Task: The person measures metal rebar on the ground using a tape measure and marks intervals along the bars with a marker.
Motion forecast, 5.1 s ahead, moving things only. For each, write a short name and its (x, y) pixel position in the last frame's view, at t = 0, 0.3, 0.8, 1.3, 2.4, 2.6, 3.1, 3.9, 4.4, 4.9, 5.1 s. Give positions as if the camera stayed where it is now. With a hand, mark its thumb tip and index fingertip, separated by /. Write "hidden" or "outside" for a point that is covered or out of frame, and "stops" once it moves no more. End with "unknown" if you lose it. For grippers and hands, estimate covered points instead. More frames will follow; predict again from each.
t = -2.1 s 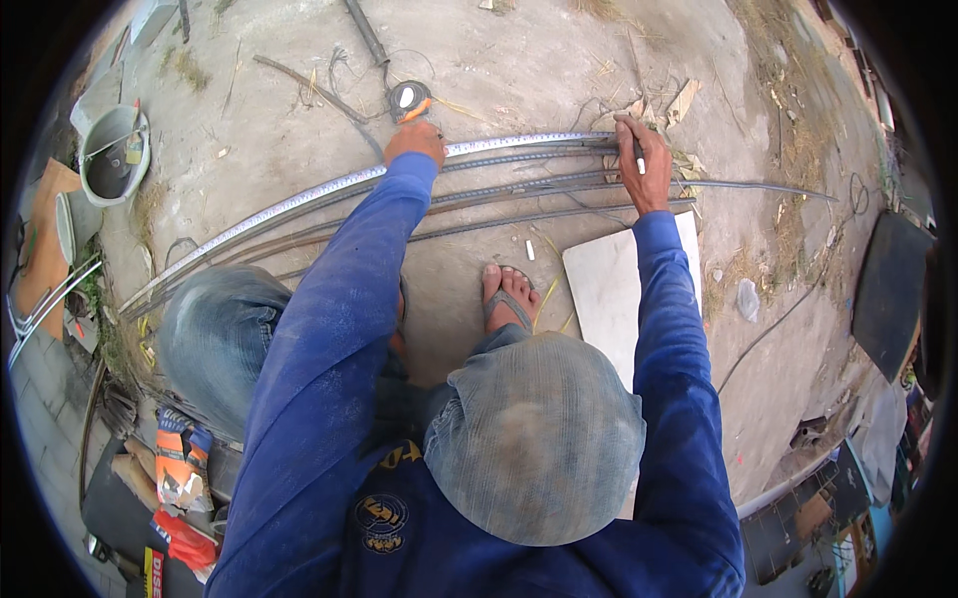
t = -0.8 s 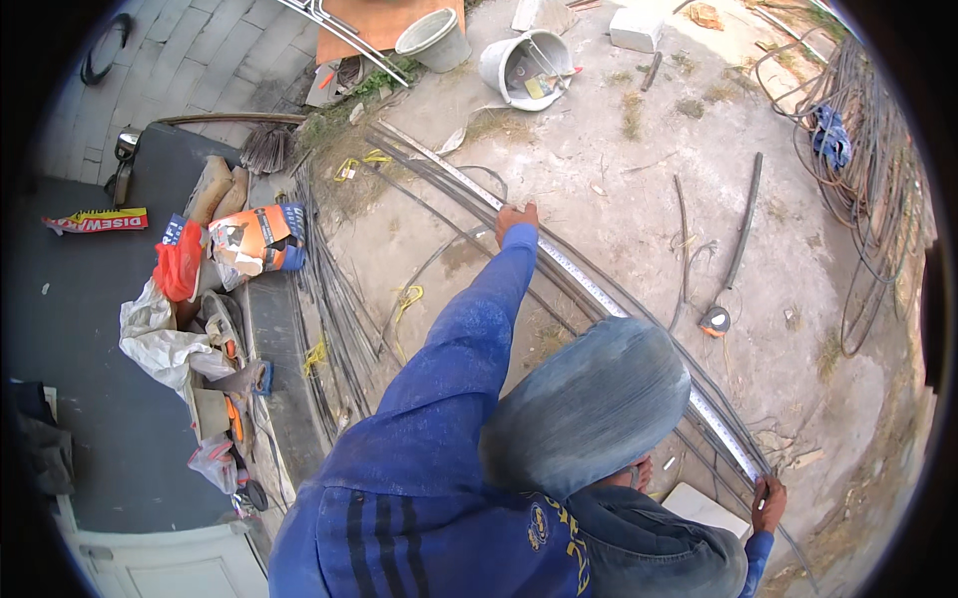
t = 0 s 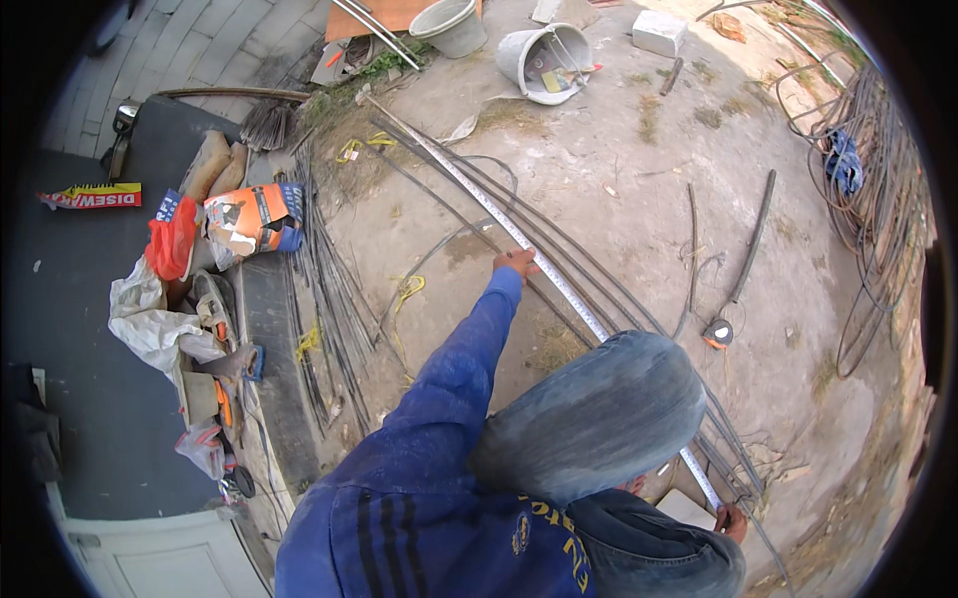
yellow and black tape measure: (723, 516) (726, 516) (730, 515) (734, 509) (742, 481) (743, 472) (748, 469) (750, 477) (741, 485) stops
left hand: (532, 247)/(525, 250) (532, 259)/(523, 262) (540, 261)/(533, 265) (535, 256)/(528, 259) (618, 215)/(609, 215) (738, 296)/(733, 284) (716, 424)/(721, 410) stops
right hand: (726, 508)/(725, 512) (728, 509)/(727, 511) (733, 511)/(731, 513) (736, 504)/(734, 507) (740, 476)/(744, 476) (743, 468)/(747, 469) (747, 464)/(749, 465) (744, 470)/(750, 466) (730, 463)/(731, 462) stops

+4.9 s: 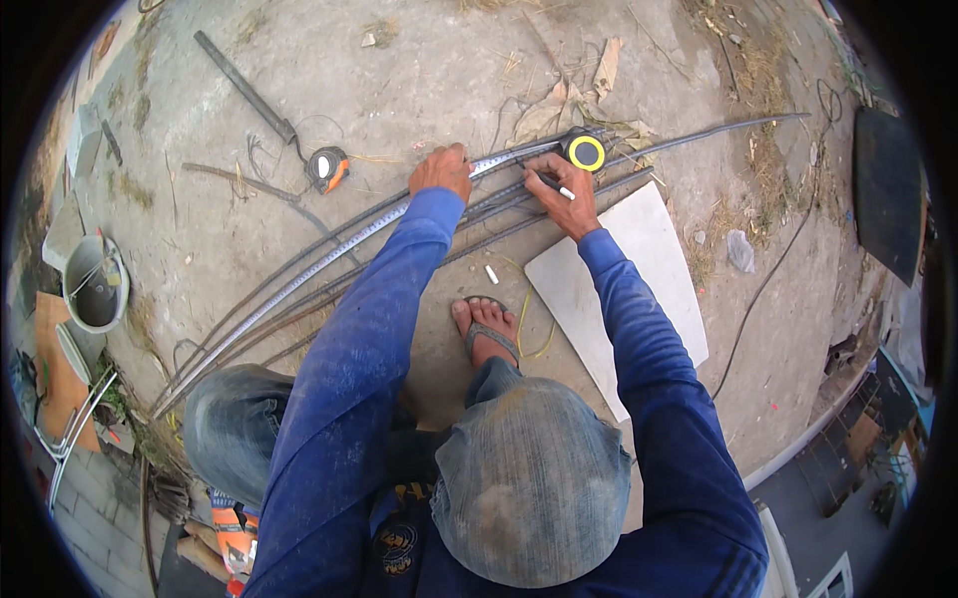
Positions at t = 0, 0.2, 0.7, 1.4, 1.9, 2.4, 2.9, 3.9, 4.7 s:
yellow and black tape measure: (584, 151) (584, 151) (586, 152) (585, 150) (585, 143) (573, 138) (607, 168) (582, 270) (596, 268)
black marker with white end: (557, 187) (557, 184) (557, 184) (558, 168) (592, 172) (586, 170) (637, 193) hidden hidden
bunch of steel rebar rods: (344, 266) (344, 266) (344, 266) (344, 266) (344, 266) (344, 266) (323, 280) (353, 251) (353, 251)
left hand: (471, 166)/(460, 164) (471, 165)/(459, 163) (473, 166)/(461, 164) (474, 163)/(462, 160) (474, 161)/(462, 159) (436, 116)/(407, 114) (180, 336)/(179, 351) (249, 372)/(252, 369) (254, 359)/(260, 359)
right hand: (530, 175)/(531, 166) (529, 174)/(532, 166) (530, 177)/(532, 168) (531, 163)/(532, 156) (550, 157)/(548, 152) (565, 145)/(568, 132) (605, 174)/(606, 168) (606, 227)/(606, 225) (622, 227)/(622, 221)

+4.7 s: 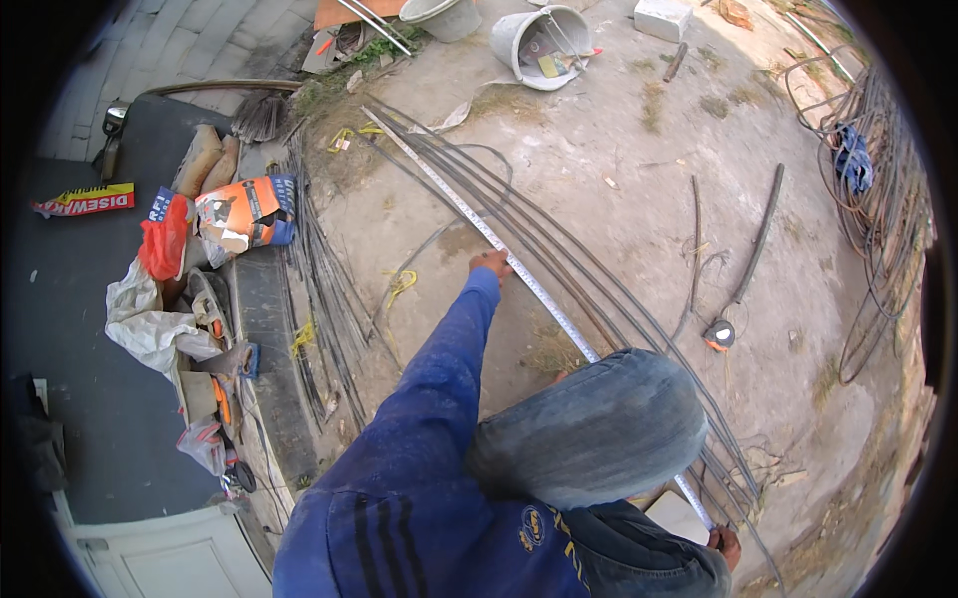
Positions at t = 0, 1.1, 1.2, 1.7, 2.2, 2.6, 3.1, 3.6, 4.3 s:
yellow and black tape measure: (717, 535) (735, 483) stops
left hand: (507, 249)/(501, 253) (764, 295)/(753, 281) (768, 356)/(764, 340) (701, 428)/(702, 418) stops
right hand: (716, 533)/(719, 532) (734, 479)/(737, 477) (732, 483)/(736, 481) (733, 481)/(739, 478) (735, 490)/(739, 484) (716, 477)/(718, 474) stops

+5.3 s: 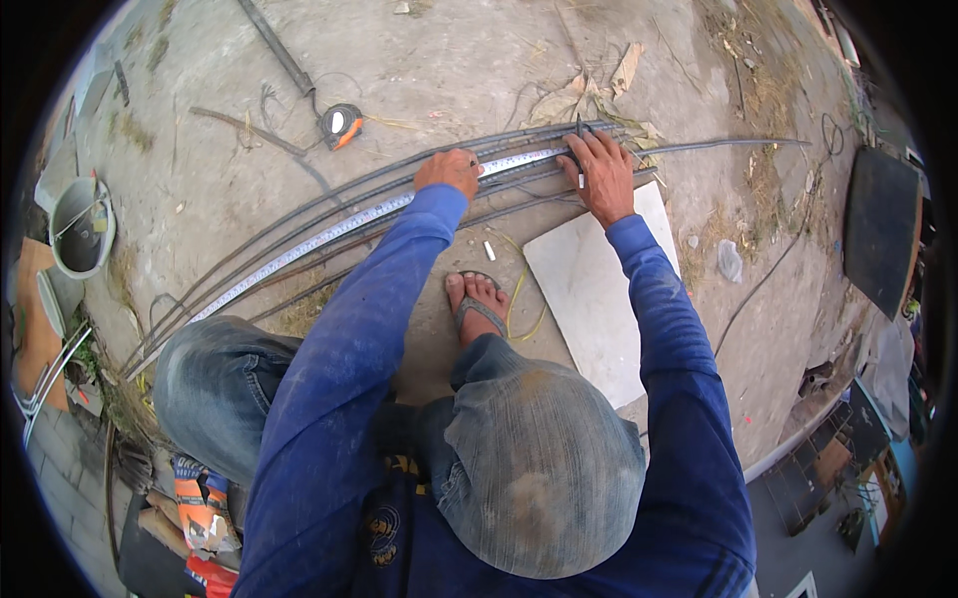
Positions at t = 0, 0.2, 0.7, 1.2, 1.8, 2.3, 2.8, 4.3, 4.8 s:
yellow and black tape measure: (584, 148) (581, 154) (586, 162) (592, 176) stops
black marker with white end: (581, 178) (581, 183) (575, 192) (573, 212) (572, 202) (572, 188) stops
right hand: (568, 156)/(573, 138) (570, 162)/(573, 149) (573, 169)/(578, 155) (554, 192)/(553, 189) (551, 191)/(550, 183) (552, 179)/(552, 174) stops

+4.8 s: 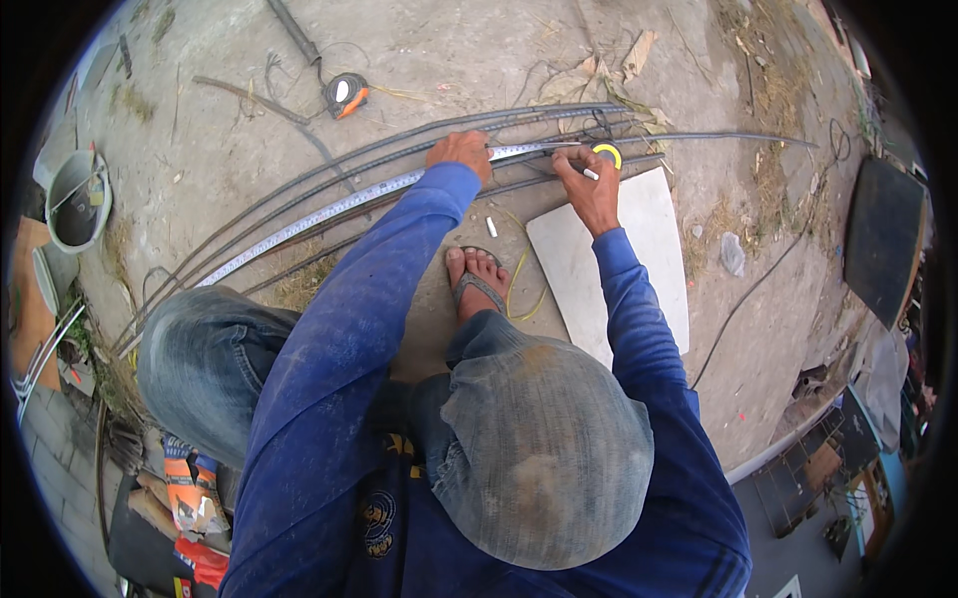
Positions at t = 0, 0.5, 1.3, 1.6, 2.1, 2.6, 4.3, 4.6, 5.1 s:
yellow and black tape measure: (605, 157) (600, 158) (592, 144) (585, 140) (599, 151) (593, 152) (615, 153) (514, 69) (404, 93)
black marker with white end: (584, 170) (576, 176) (588, 167) (583, 158) (603, 169) (595, 167) hidden hidden hidden
left hand: (489, 152)/(481, 140) (488, 155)/(479, 142) (452, 83)/(425, 78) (193, 0)/(180, 10) (222, 268)/(226, 270) (259, 271)/(255, 268) (384, 246)/(371, 230) (393, 240)/(379, 225) (395, 244)/(381, 233)
right hand: (560, 158)/(561, 153) (557, 166)/(557, 162) (579, 148)/(583, 139) (576, 143)/(578, 136) (595, 158)/(600, 149) (587, 158)/(588, 150) (613, 186)/(606, 150) (516, 101)/(513, 72) (397, 104)/(410, 94)

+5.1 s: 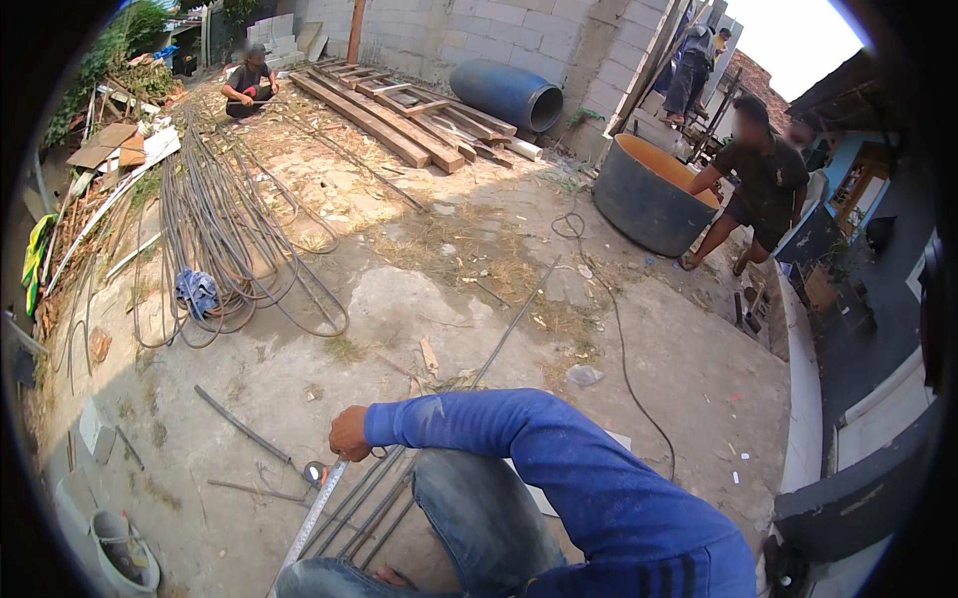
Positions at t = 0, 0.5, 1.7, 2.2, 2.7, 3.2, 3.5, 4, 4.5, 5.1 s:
yellow and black tape measure: (344, 453) (333, 470) (369, 407) (376, 397) (340, 437) (350, 439) (349, 438) (349, 443) stops
bunch of steel rebar rods: (356, 505) (356, 505) (356, 505) outside outside (243, 583) (235, 581) (221, 559) (222, 547) (220, 586)
left hand: (405, 556)/(391, 556) (407, 556)/(394, 557) outside outside outside outside outside outside outside outside
right hand: (344, 459)/(347, 453) (338, 474)/(338, 467) (335, 396)/(349, 396) (344, 394)/(362, 394) (323, 432)/(336, 429) (338, 439)/(347, 436) stops

